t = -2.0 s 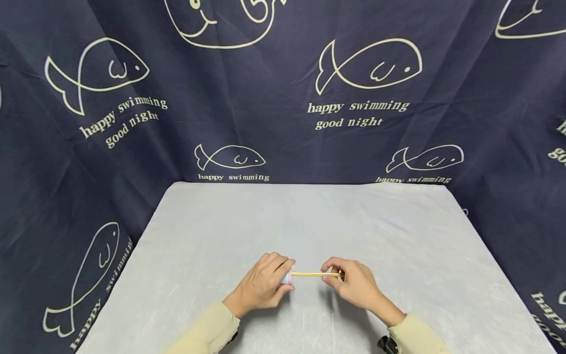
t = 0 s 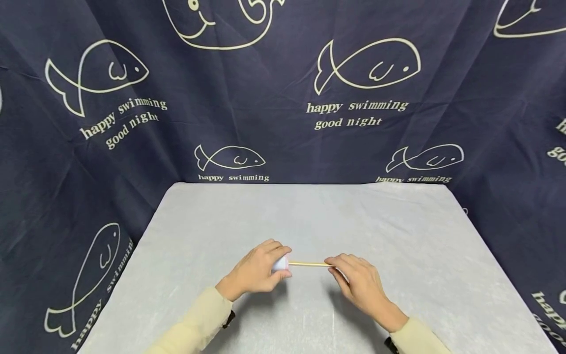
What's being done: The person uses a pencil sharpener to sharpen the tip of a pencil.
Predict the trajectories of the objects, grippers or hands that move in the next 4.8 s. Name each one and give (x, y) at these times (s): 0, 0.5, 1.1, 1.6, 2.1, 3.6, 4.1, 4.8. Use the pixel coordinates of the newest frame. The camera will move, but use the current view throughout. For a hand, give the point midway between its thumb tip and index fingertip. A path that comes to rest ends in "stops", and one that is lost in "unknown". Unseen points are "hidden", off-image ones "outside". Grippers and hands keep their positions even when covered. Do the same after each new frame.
light blue and pink pencil sharpener: (281, 264) (279, 265) (287, 278) (284, 268) (278, 259) (281, 262) (279, 262) (285, 269)
left hand: (298, 264) (297, 269) (303, 275) (301, 267) (296, 264) (297, 263) (296, 268) (301, 269)
right hand: (331, 266) (333, 268) (330, 281) (329, 271) (334, 262) (332, 265) (330, 269) (331, 272)

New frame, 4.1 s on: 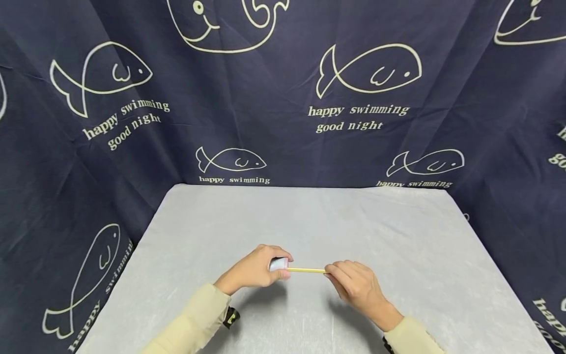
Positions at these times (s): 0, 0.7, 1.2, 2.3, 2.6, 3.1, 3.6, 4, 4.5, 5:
light blue and pink pencil sharpener: (279, 265) (286, 272) (279, 273) (282, 263) (285, 273) (281, 262) (280, 265) (286, 278) (281, 264) (281, 266)
right hand: (331, 272) (332, 275) (332, 273) (333, 273) (331, 279) (331, 266) (331, 273) (327, 283) (333, 268) (333, 273)

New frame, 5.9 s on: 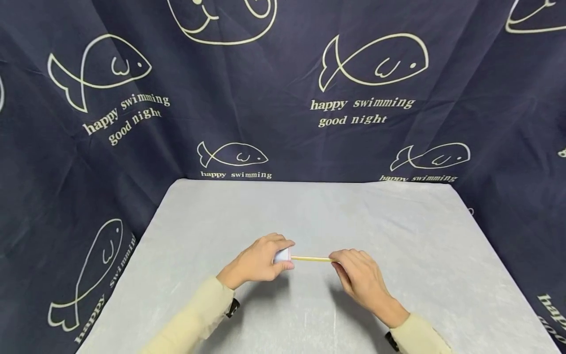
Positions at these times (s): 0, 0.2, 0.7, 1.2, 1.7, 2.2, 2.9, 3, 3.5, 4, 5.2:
light blue and pink pencil sharpener: (283, 256) (284, 256) (287, 268) (288, 267) (285, 257) (286, 265) (285, 261) (287, 264) (288, 269) (286, 265) (286, 258)
yellow pencil: (317, 260) (319, 261) (319, 270) (319, 267) (316, 260) (317, 262) (318, 266) (319, 267) (319, 270) (319, 272) (319, 265)
left hand: (300, 256) (302, 259) (304, 269) (302, 266) (301, 258) (302, 264) (303, 263) (304, 266) (302, 268) (304, 271) (303, 266)
right hand: (336, 261) (339, 262) (331, 275) (334, 272) (333, 263) (333, 265) (335, 269) (334, 271) (336, 274) (336, 273) (338, 265)

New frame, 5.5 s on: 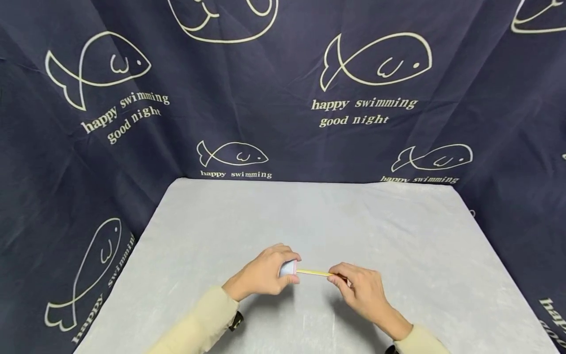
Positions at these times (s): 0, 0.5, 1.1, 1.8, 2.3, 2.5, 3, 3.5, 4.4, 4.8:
light blue and pink pencil sharpener: (288, 268) (287, 276) (282, 268) (290, 276) (278, 263) (278, 271) (287, 284) (288, 273) (288, 275) (293, 281)
right hand: (332, 278) (330, 279) (335, 274) (335, 282) (334, 267) (333, 277) (333, 293) (339, 282) stops

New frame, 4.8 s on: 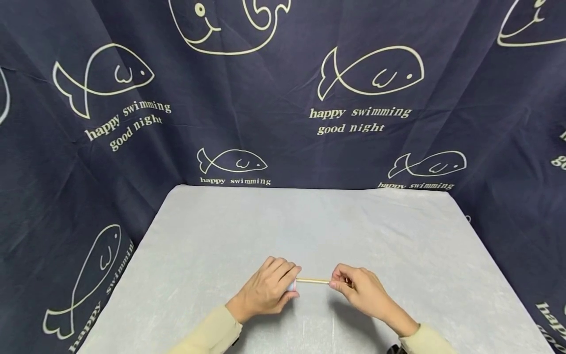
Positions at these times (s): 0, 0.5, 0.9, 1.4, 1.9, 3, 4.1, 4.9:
light blue and pink pencil sharpener: (292, 285) (287, 269) (286, 274) (292, 277) (286, 271) (288, 277) (294, 288) (291, 283)
left hand: (305, 281) (303, 269) (305, 276) (307, 278) (304, 274) (302, 278) (309, 284) (310, 284)
right hand: (336, 287) (340, 273) (335, 283) (337, 283) (340, 277) (335, 283) (339, 292) (341, 285)

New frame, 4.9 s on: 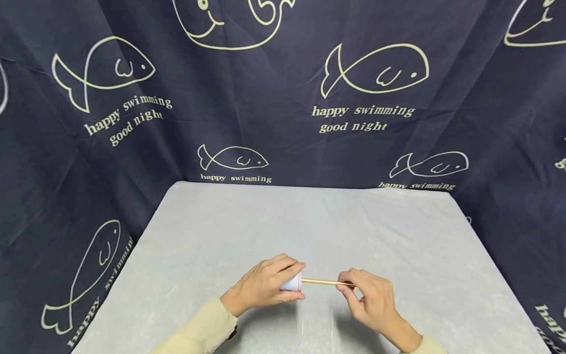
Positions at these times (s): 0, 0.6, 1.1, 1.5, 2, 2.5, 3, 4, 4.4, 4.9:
light blue and pink pencil sharpener: (292, 282) (289, 273) (287, 272) (297, 288) (286, 276) (288, 281) (294, 295) (290, 284) (292, 286) (290, 271)
yellow pencil: (328, 282) (324, 273) (325, 277) (329, 285) (323, 277) (325, 287) (324, 294) (324, 286) (323, 286) (325, 274)
right hand: (342, 285) (341, 277) (343, 280) (341, 292) (339, 280) (343, 289) (338, 301) (338, 293) (336, 294) (343, 276)

